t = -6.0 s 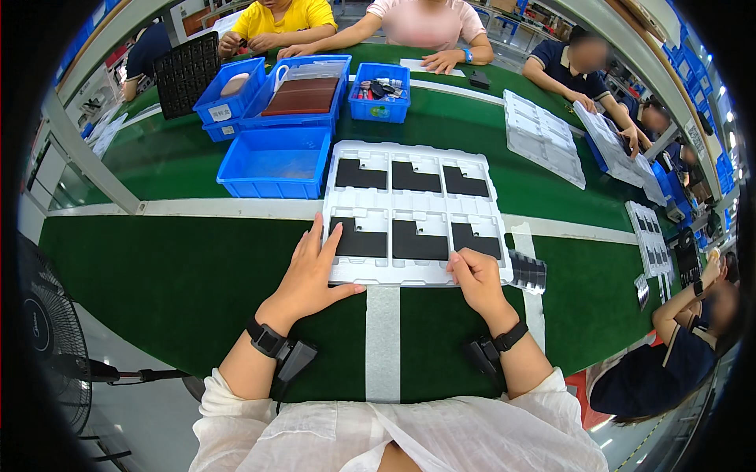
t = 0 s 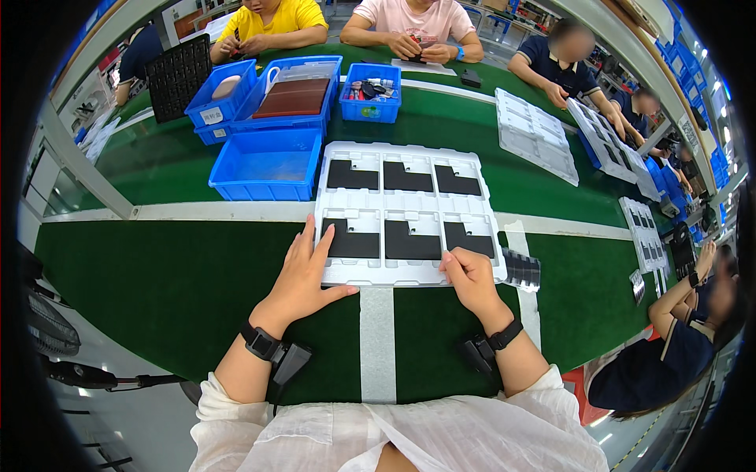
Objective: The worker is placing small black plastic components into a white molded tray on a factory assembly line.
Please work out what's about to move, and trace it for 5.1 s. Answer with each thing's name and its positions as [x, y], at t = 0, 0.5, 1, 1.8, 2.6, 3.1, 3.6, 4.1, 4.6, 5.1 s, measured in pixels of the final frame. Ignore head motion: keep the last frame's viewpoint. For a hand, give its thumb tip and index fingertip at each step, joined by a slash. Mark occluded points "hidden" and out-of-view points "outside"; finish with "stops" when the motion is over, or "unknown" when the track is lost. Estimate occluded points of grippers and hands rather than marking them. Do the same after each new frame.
white molded tray with six black parts: [602, 138] [602, 138] [602, 138] [602, 138] [602, 138] [602, 138] [600, 237] [605, 230] [595, 221] [457, 227]
black L-shaped component: hidden hidden hidden hidden [615, 275] [615, 275] [615, 275] [622, 262] [606, 240] [478, 226]

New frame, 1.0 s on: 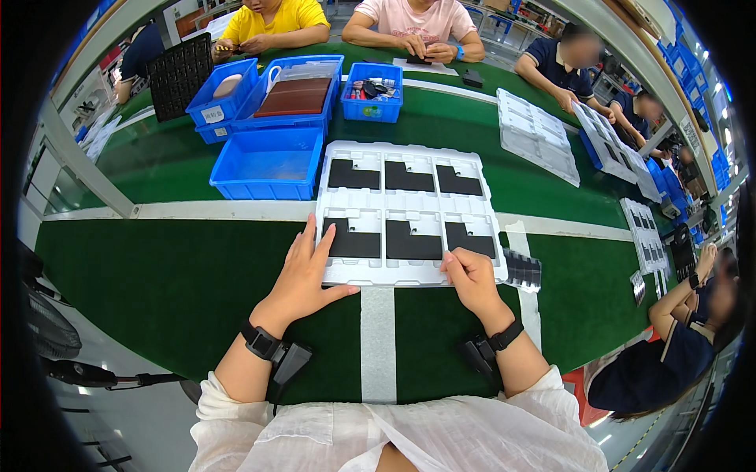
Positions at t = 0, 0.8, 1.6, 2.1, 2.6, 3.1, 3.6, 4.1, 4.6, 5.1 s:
white molded tray with six black parts: [606, 142] [606, 142] [606, 142] [606, 142] [599, 237] [603, 229] [587, 214] [467, 212] [415, 222] [404, 217]
black L-shaped component: hidden hidden [615, 276] [615, 276] [615, 276] [623, 263] [606, 240] [481, 223] [353, 235] [353, 235]

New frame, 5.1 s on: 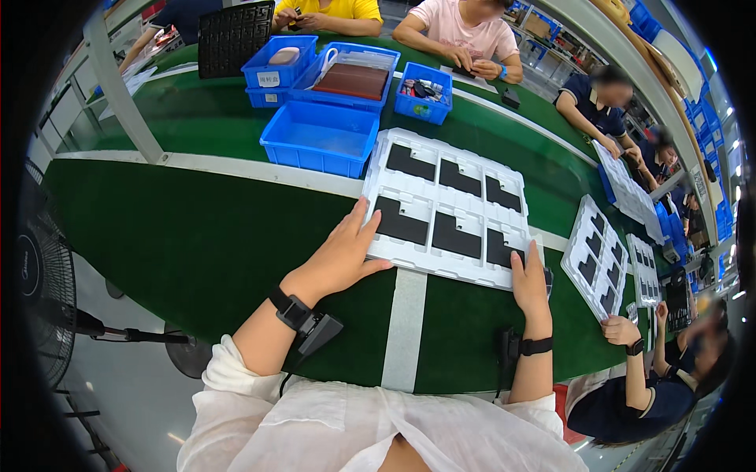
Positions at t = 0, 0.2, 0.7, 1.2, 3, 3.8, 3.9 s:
clear sheet of black adhesive pieces: hidden hidden hidden [531, 276] [404, 290] [397, 316] [395, 314]
left hand: [389, 266]/[379, 212] [383, 262]/[372, 210] [377, 251]/[374, 204] [370, 251]/[373, 206] [404, 278]/[393, 275] [411, 303]/[398, 290] [414, 302]/[402, 289]
right hand: [514, 254]/[532, 241] [509, 247]/[525, 232] [522, 238]/[530, 224] [541, 275]/[551, 286] [413, 273]/[414, 263] [346, 126]/[351, 115] [343, 132]/[347, 122]

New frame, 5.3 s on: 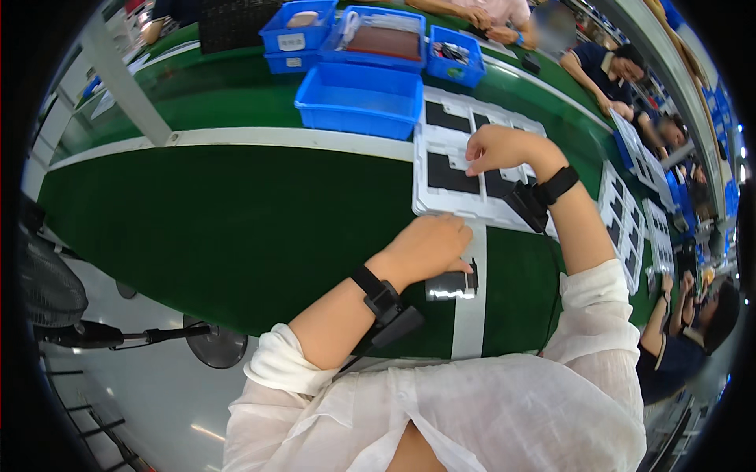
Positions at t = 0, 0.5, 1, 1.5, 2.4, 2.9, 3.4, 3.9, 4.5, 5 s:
black L-shaped component: [450, 176] [459, 171] [519, 258] [529, 258] [524, 256] [517, 254] [533, 261] [504, 285] [494, 298] [495, 297]
clear sheet of black adhesive pieces: [452, 283] [456, 277] [485, 282] [485, 282] [485, 282] [485, 282] [485, 282] [456, 276] [451, 282] [451, 283]
left hand: [468, 268]/[455, 242] [441, 284]/[438, 259] [481, 253]/[491, 199] [515, 234]/[524, 213] [497, 222]/[508, 204] [493, 215]/[504, 196] [508, 253]/[511, 196] [444, 297]/[462, 258] [442, 303]/[462, 263] [442, 304]/[462, 263]
right hand: [470, 173]/[472, 159] [469, 178]/[474, 174] [531, 238]/[522, 252] [535, 245]/[520, 250] [535, 247]/[520, 251] [531, 250]/[514, 251] [573, 258]/[505, 248] [498, 330]/[494, 274] [493, 335]/[485, 290] [493, 333]/[485, 288]

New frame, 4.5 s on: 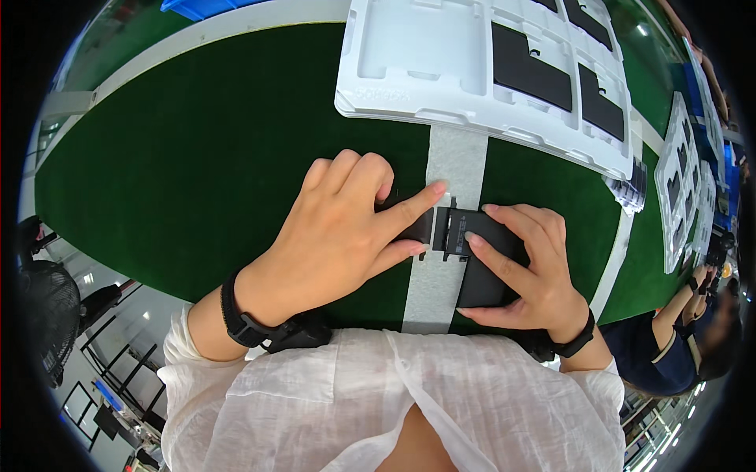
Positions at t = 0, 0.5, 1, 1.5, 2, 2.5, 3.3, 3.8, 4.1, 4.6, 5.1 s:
black L-shaped component: [487, 257] [488, 259] [486, 258] [487, 257] [490, 252] [550, 245] [504, 219] [469, 187] [476, 212] [471, 233] [467, 244]
clear sheet of black adhesive pieces: [417, 225] [417, 228] [416, 228] [416, 226] [430, 235] [430, 247] [412, 271] stops
left hand: [405, 251]/[442, 192] [404, 252]/[441, 193] [404, 254]/[441, 194] [405, 252]/[440, 191] [427, 259]/[427, 228] [434, 236]/[438, 220] [499, 173]/[491, 181] [462, 155]/[472, 147] [479, 196]/[486, 173] [481, 221]/[488, 199] [483, 233]/[484, 211]
right hand: [477, 302]/[474, 242] [477, 302]/[475, 241] [477, 303]/[475, 241] [478, 301]/[475, 241] [476, 297]/[478, 233] [584, 290]/[523, 207] [586, 183]/[479, 178] [545, 205]/[484, 213] [528, 188]/[522, 179] [515, 207]/[507, 207] [508, 215]/[507, 214]

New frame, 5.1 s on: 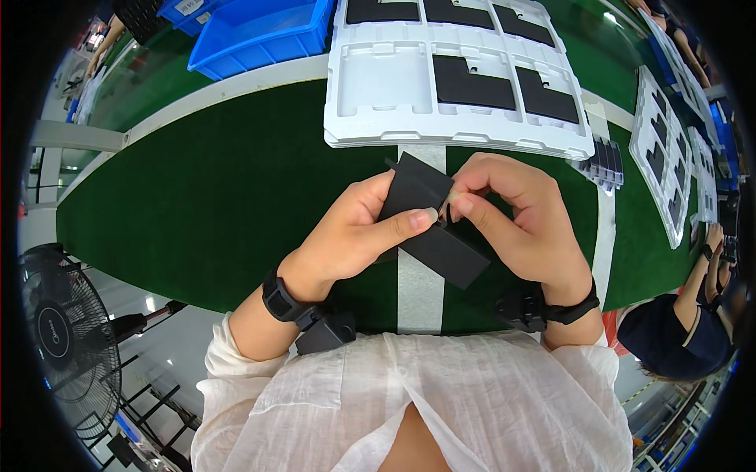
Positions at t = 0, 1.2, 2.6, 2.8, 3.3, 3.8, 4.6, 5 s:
black L-shaped component: [428, 229] [425, 235] [425, 175] [448, 227] [402, 208] [437, 219] [435, 233] [435, 221]
left hand: [434, 214]/[440, 202] [428, 225]/[434, 206] [403, 189]/[376, 95] [422, 260]/[359, 64] [424, 178]/[416, 123] [376, 322]/[442, 125] [417, 318]/[471, 177] [430, 300]/[460, 170]
right hand: [458, 200]/[458, 200] [457, 210]/[458, 212] [474, 156]/[449, 161] [443, 198]/[414, 230] [445, 192]/[442, 180] [469, 178]/[436, 179] [479, 194]/[489, 197] [471, 190]/[485, 192]

